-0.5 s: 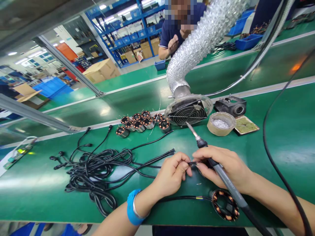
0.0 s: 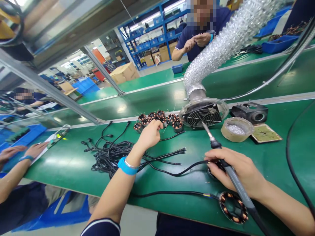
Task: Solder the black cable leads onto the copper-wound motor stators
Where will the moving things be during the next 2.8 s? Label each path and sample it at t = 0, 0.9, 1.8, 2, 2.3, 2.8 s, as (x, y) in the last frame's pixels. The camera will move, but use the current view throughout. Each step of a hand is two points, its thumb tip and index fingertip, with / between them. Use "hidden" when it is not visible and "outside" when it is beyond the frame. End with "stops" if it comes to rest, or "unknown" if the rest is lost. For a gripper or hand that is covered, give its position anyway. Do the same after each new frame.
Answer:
soldering iron: (230, 172) (229, 168) (225, 168) (225, 169) (230, 164) (232, 166)
black cable: (165, 172) (157, 167) (158, 164) stops
thin solder wire: (167, 123) (185, 135) (187, 134) (188, 135) (182, 136) (176, 130)
left hand: (156, 131)/(164, 128) (206, 164)/(210, 154) (200, 151)/(196, 159) (202, 156)/(199, 163) (203, 158)/(203, 163) (207, 156)/(202, 162)
right hand: (212, 160)/(207, 156) (210, 157)/(207, 151) (202, 160)/(207, 151) (202, 162)/(201, 154) (212, 152)/(206, 147) (209, 155)/(206, 154)

